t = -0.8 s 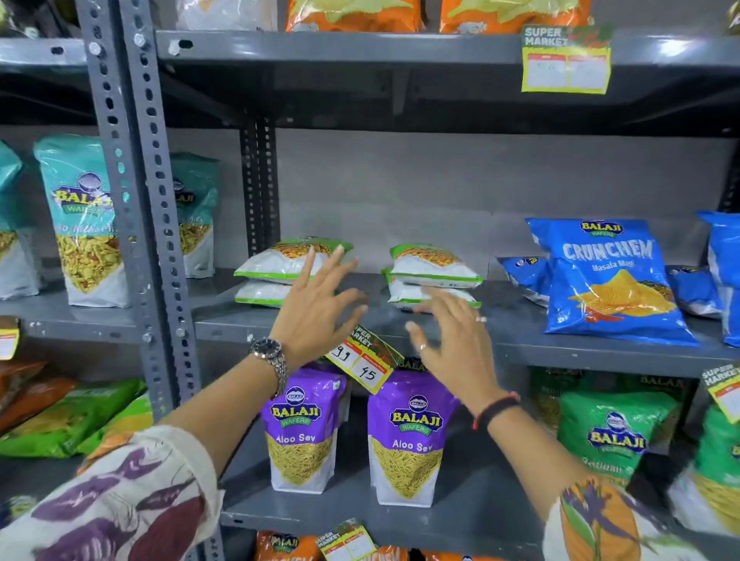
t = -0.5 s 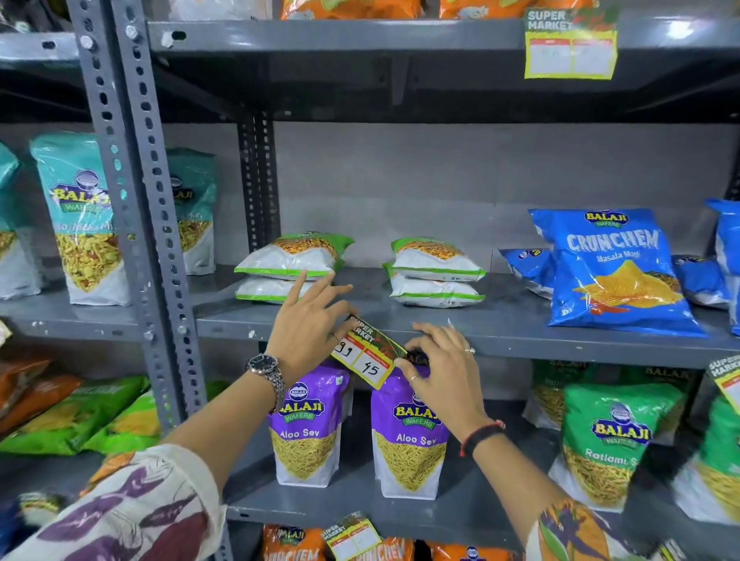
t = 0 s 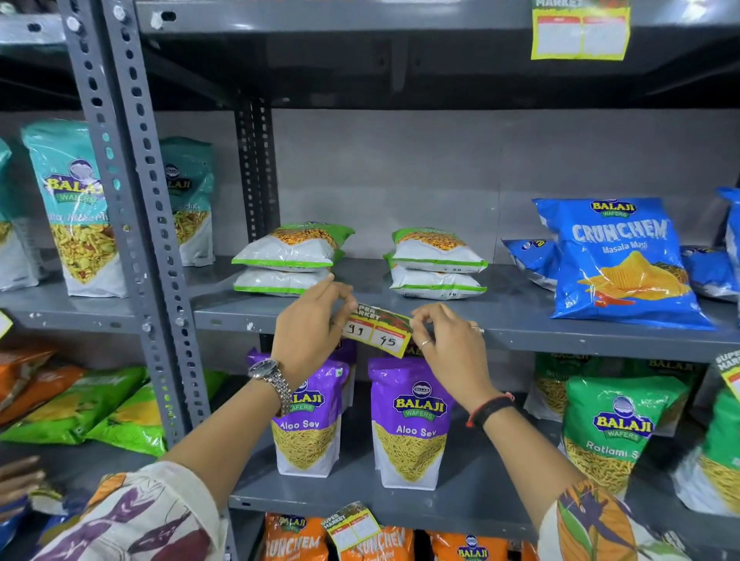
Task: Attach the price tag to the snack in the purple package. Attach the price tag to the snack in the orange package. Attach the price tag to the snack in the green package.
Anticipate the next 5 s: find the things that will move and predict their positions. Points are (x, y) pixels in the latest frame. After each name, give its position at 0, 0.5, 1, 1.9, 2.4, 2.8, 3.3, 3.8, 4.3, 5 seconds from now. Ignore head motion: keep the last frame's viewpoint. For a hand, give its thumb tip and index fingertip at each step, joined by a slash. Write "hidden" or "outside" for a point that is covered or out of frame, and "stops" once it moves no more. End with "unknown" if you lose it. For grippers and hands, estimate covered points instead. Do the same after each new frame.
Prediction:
yellow price tag marked 99/45: (377, 330) (376, 358) (376, 347) stops
yellow supermarket price tag: (673, 541) (673, 541) (673, 541) (673, 541) (673, 541) (673, 541) (673, 541) (673, 541) (673, 541) outside
left hand: (352, 303)/(349, 305) (345, 339)/(342, 339) (351, 324)/(340, 326) (326, 475)/(318, 478) (330, 522)/(320, 529) (324, 513)/(322, 516) (327, 518)/(322, 518) (340, 510)/(318, 513) (352, 536)/(365, 523) (639, 541)/(636, 532)
right hand: (419, 327)/(418, 328) (409, 343)/(410, 346) (406, 329)/(413, 329) (410, 437)/(403, 426) (363, 521)/(363, 507) (367, 502)/(369, 503) (371, 526)/(373, 525) (357, 514)/(376, 507) (441, 523)/(434, 503) outside

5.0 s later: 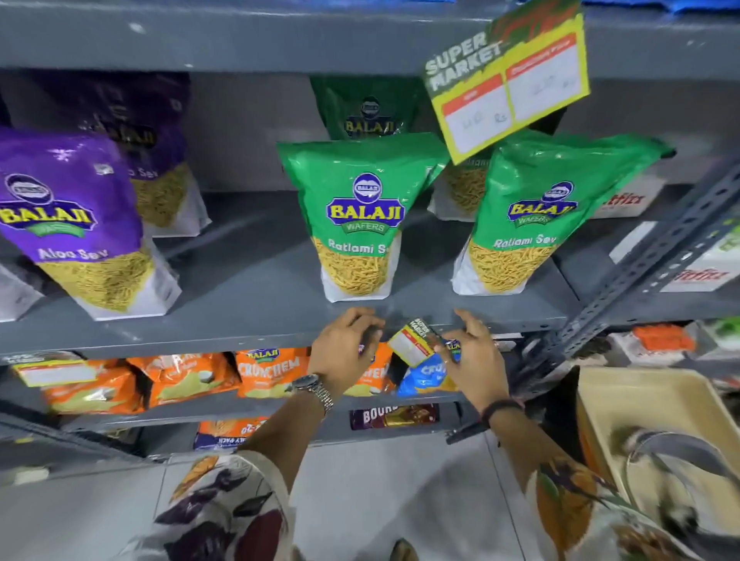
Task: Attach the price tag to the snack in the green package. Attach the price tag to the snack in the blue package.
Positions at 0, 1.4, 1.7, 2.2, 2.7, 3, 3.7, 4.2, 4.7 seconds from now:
yellow supermarket price tag: (414, 342) (435, 343) (438, 345) (441, 351) stops
yellow price tag marked 40/20: (506, 81) (506, 81) (506, 81) (506, 81) (505, 82) (495, 85) (480, 95) (484, 89) (479, 87)
left hand: (376, 332)/(381, 324) (410, 332)/(405, 334) (421, 330)/(400, 332) (398, 321)/(392, 307) (443, 72)/(427, 80) (454, 40)/(430, 68) (447, 25)/(421, 37) (459, 8)/outside (415, 50)/outside
right hand: (440, 348)/(446, 347) (458, 335)/(458, 335) (443, 328)/(459, 321) (482, 322)/(473, 303) (628, 33)/(643, 5) (569, 2)/outside (560, 43)/(560, 47) (551, 25)/outside (582, 34)/outside

